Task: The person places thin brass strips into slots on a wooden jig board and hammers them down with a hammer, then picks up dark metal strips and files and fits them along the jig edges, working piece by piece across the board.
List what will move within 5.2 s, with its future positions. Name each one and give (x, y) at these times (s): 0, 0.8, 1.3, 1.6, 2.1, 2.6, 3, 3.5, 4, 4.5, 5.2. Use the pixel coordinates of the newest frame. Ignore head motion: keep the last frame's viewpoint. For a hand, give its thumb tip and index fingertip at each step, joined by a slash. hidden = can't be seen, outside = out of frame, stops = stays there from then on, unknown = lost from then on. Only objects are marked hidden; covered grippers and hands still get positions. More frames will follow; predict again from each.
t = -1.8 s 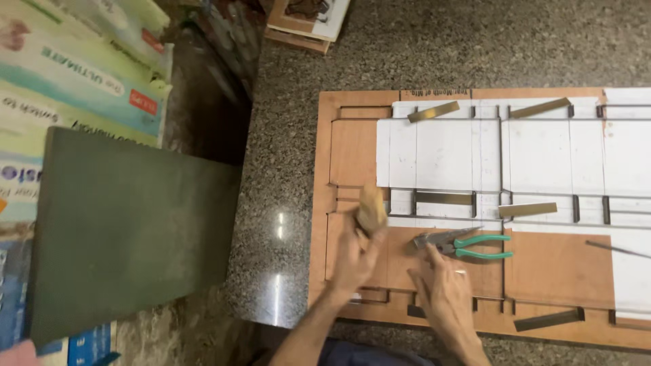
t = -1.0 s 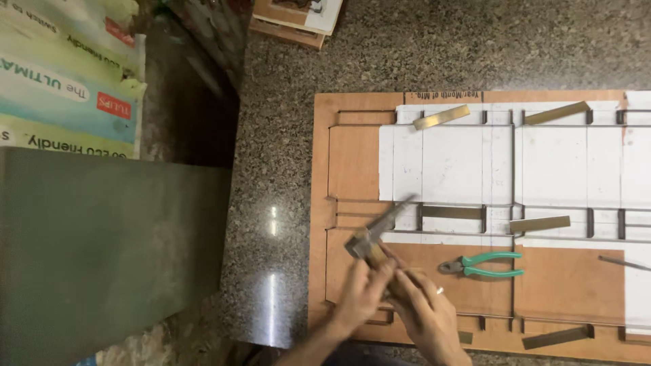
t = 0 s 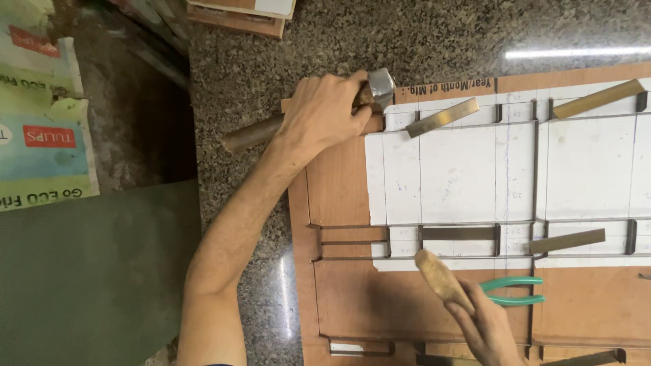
hammer with wooden handle: (325, 110) (326, 94) (334, 94) (336, 97) (334, 99) (318, 99) (279, 100) (256, 129) (288, 128) (353, 214) (381, 233)
wooden block mallet: (446, 285) (466, 292) (528, 224) (648, 154) (563, 117) (452, 132) (529, 187) (495, 201) (454, 202) (466, 202) (463, 205)
left hand: (358, 106)/(360, 87) (372, 91)/(361, 76) (376, 89)/(371, 63) (379, 96)/(375, 63) (375, 94)/(369, 73) (370, 96)/(361, 74) (307, 95)/(297, 92) (287, 115)/(272, 102) (315, 110)/(308, 89) (366, 180)/(370, 189) (328, 187)/(317, 167)
right hand: (451, 303)/(455, 278) (466, 302)/(450, 285) (520, 237)/(555, 216) outside (573, 112)/(548, 109) (456, 130)/(451, 120) (534, 190)/(538, 172) (508, 208)/(513, 179) (465, 214)/(476, 181) (476, 215)/(504, 188) (379, 261)/(380, 228)

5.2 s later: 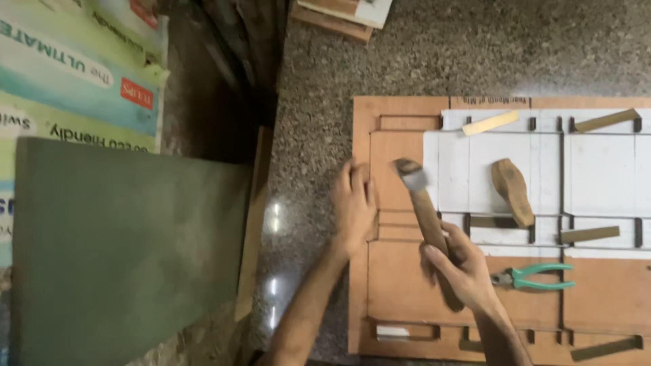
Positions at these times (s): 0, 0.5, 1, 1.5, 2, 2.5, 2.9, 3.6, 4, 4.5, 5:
hammer with wooden handle: (427, 219) (347, 164) (345, 165) (350, 183) (419, 242) (553, 147) (509, 113) (518, 116) (490, 113) (486, 144) (503, 138)
left hand: (371, 180)/(363, 161) (357, 194)/(346, 174) (358, 193)/(349, 174) (355, 195)/(344, 179) (353, 145)/(346, 126) (362, 130)/(366, 121) (358, 128)/(359, 112) (353, 126)/(355, 108) (361, 124)/(360, 105) (359, 123)/(359, 101) (355, 117)/(358, 97)
right hand: (425, 243)/(425, 216) (343, 176)/(354, 153) (339, 173)/(352, 152) (346, 198)/(359, 171) (409, 274)/(430, 237) (526, 131)/(526, 143) (468, 87)/(469, 96) (469, 100)/(468, 105) (448, 95)/(450, 100) (424, 127)/(425, 132) (454, 120)/(452, 128)

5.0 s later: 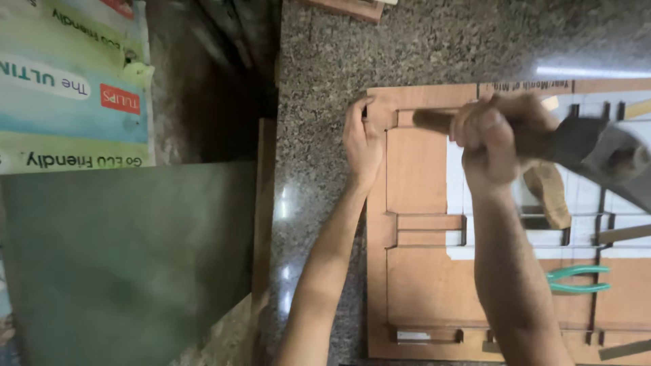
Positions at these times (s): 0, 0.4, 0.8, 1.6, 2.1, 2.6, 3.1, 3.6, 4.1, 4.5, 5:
hammer with wooden handle: (544, 140) (505, 161) (537, 294) (483, 305) (490, 317) (554, 365) outside hidden hidden hidden hidden
thin metal file: hidden hidden hidden hidden outside outside outside outside outside outside (584, 360)
left hand: (366, 109)/(369, 86) (383, 102)/(389, 86) (385, 110)/(397, 94) (380, 105)/(389, 81) (385, 100)/(389, 77) (379, 120)/(385, 92) (450, 277)/(455, 260) (473, 304)/(477, 291) (451, 310)/(453, 292) (443, 312)/(445, 300) (464, 318)/(465, 304)
right hand: (486, 119)/(482, 127) (453, 142)/(460, 143) (499, 272)/(506, 277) (453, 301)/(453, 305) (468, 323)/(471, 319) outside/(541, 365) outside outside (603, 274)/(604, 267) outside (560, 339)/(554, 331)

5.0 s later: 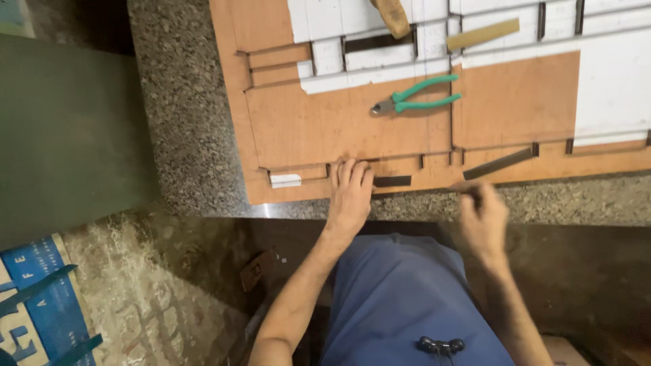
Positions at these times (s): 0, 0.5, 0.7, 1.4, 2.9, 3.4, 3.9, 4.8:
thin metal file: (476, 198) (438, 206) (439, 206) (442, 208) (435, 201) (429, 207) (385, 197) (385, 195)
dark metal strip: (384, 182) (397, 206) (390, 196) (390, 184) (387, 172) stops
left hand: (372, 185)/(370, 170) (378, 211)/(373, 201) (368, 202)/(361, 192) (331, 193)/(329, 183) (345, 198)/(348, 190) (361, 196)/(370, 183) (365, 201)/(374, 187) (370, 202)/(380, 186)
right hand: (466, 192)/(460, 185) (412, 203)/(417, 196) (412, 196)/(418, 191) (420, 193)/(428, 193) (411, 188)/(416, 189) (413, 202)/(427, 189) (383, 207)/(388, 190) (385, 205)/(389, 191)

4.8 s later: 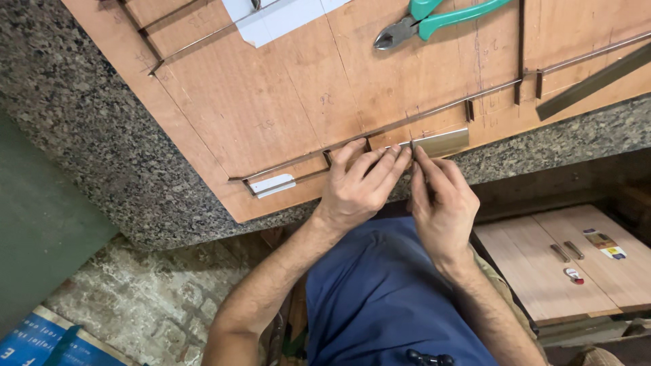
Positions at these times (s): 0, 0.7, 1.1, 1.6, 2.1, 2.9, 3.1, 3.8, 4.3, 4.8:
thin metal file: (417, 163) (437, 172) (431, 163) (427, 167) (431, 169) (460, 140) (457, 150) (434, 155) (433, 158) (430, 161)
left hand: (394, 169)/(405, 146) (395, 167)/(404, 147) (396, 169)/(413, 146) (397, 170)/(416, 144) (394, 168)/(413, 141) (407, 165)/(420, 140) (406, 161)/(418, 139) (412, 157)/(427, 137) stops
right hand: (416, 168)/(417, 147) (434, 175)/(438, 154) (430, 164)/(431, 146) (424, 170)/(428, 146) (433, 182)/(438, 158) (446, 141)/(455, 128) (448, 154)/(457, 140) (431, 160)/(439, 135) stops

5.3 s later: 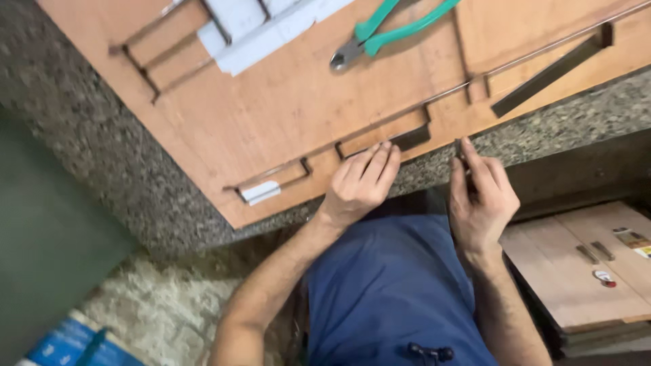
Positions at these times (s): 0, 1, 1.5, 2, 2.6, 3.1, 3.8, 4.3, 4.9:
thin metal file: (463, 163) (442, 135) (454, 129) (490, 161) (450, 82) (463, 21) (426, 123) (399, 155) (396, 160)
dark metal strip: (391, 145) (392, 142) (405, 166) (425, 161) (393, 179) (379, 161) (378, 150) (398, 159) (397, 163)
wooden jig board: (387, 43) (387, 43) (387, 43) (387, 43) (444, 41) outside (380, 27) (362, 49) (362, 49)
left hand: (387, 159)/(393, 145) (375, 159)/(367, 141) (394, 180)/(398, 167) (419, 180)/(418, 158) (400, 184)/(389, 168) (384, 165)/(375, 155) (383, 154)/(377, 146) (405, 162)/(396, 160) (405, 164)/(395, 163)
right hand: (454, 162)/(466, 141) (433, 131)/(432, 134) (450, 136)/(446, 131) (459, 179)/(453, 170) (449, 85)/(452, 79) (467, 19)/(467, 17) (442, 127)/(420, 115) (419, 147)/(400, 145) (430, 150)/(400, 152)

